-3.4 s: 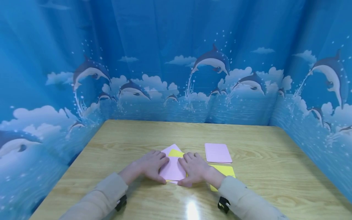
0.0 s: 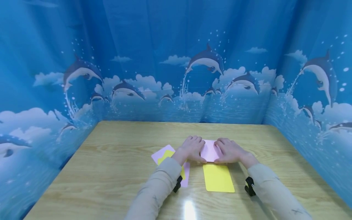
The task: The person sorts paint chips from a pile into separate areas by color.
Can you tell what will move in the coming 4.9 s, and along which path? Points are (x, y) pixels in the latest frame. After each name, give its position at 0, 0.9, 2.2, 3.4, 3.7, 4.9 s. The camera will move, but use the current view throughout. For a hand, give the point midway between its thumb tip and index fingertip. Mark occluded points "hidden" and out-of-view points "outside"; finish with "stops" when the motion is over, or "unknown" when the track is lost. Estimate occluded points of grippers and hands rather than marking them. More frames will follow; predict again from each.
left hand: (205, 153) (205, 155) (184, 152) (166, 167) (166, 170) (166, 171)
right hand: (214, 153) (213, 154) (205, 151) (179, 166) (175, 169) (175, 170)

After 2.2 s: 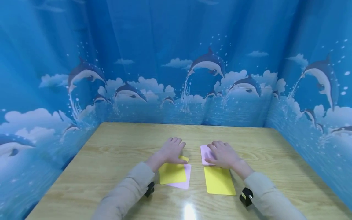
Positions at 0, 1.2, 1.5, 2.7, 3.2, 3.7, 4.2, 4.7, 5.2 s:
yellow square paint chip: (173, 171) (173, 171) (172, 171) (172, 170) (178, 166) (188, 170) (199, 173) (212, 176) (220, 180)
left hand: (186, 154) (167, 169) (168, 172) (168, 172) (171, 170) (181, 174) (190, 175) (201, 180) (209, 184)
right hand: (206, 153) (181, 167) (177, 170) (176, 171) (182, 169) (193, 173) (205, 177) (217, 181) (224, 183)

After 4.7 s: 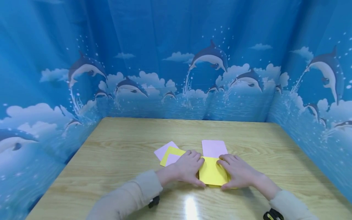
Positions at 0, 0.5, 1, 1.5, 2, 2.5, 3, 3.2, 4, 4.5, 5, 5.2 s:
yellow square paint chip: (213, 171) (221, 175) stops
left hand: (202, 175) (211, 178) (213, 178) (213, 177) (199, 170) (183, 169) (176, 169) (174, 168) (172, 170) stops
right hand: (218, 176) (225, 178) (226, 178) (225, 176) (218, 168) (203, 165) (186, 170) (183, 171) (183, 170) (182, 170) stops

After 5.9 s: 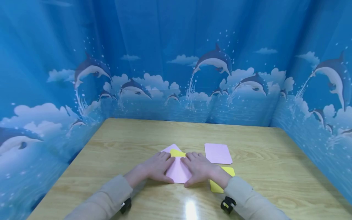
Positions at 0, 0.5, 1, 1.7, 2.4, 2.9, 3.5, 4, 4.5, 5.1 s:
pink square paint chip: (178, 170) (185, 167) (204, 160) (218, 154) stops
left hand: (175, 170) (178, 169) (196, 162) (212, 155) (211, 153) (211, 152) (198, 147) (181, 152) (177, 160) (174, 162)
right hand: (182, 172) (188, 169) (207, 162) (221, 155) (220, 154) (219, 153) (217, 147) (203, 151) (186, 162) (182, 165)

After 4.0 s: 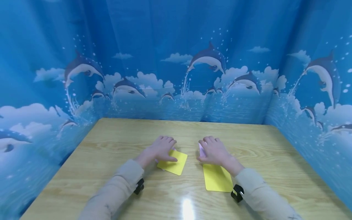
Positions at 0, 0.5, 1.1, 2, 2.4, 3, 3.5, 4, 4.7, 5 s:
yellow square paint chip: (173, 162) (173, 162) (172, 163) (173, 163) (173, 163) (176, 160) (187, 164) (199, 167) (216, 175) (220, 177)
left hand: (176, 151) (172, 160) (169, 162) (170, 162) (170, 162) (172, 161) (181, 165) (192, 170) (207, 180) (209, 182)
right hand: (198, 150) (181, 161) (177, 164) (178, 164) (177, 165) (180, 163) (191, 167) (204, 170) (221, 178) (224, 180)

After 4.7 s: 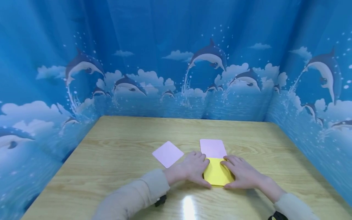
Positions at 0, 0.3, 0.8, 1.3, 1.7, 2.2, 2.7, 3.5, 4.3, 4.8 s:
left hand: (208, 176) (210, 179) (211, 178) (192, 161) (173, 157) (164, 152) (164, 150) (168, 157) stops
right hand: (222, 174) (225, 176) (224, 176) (216, 161) (203, 155) (185, 153) (167, 158) (173, 161) (174, 158) (176, 158)

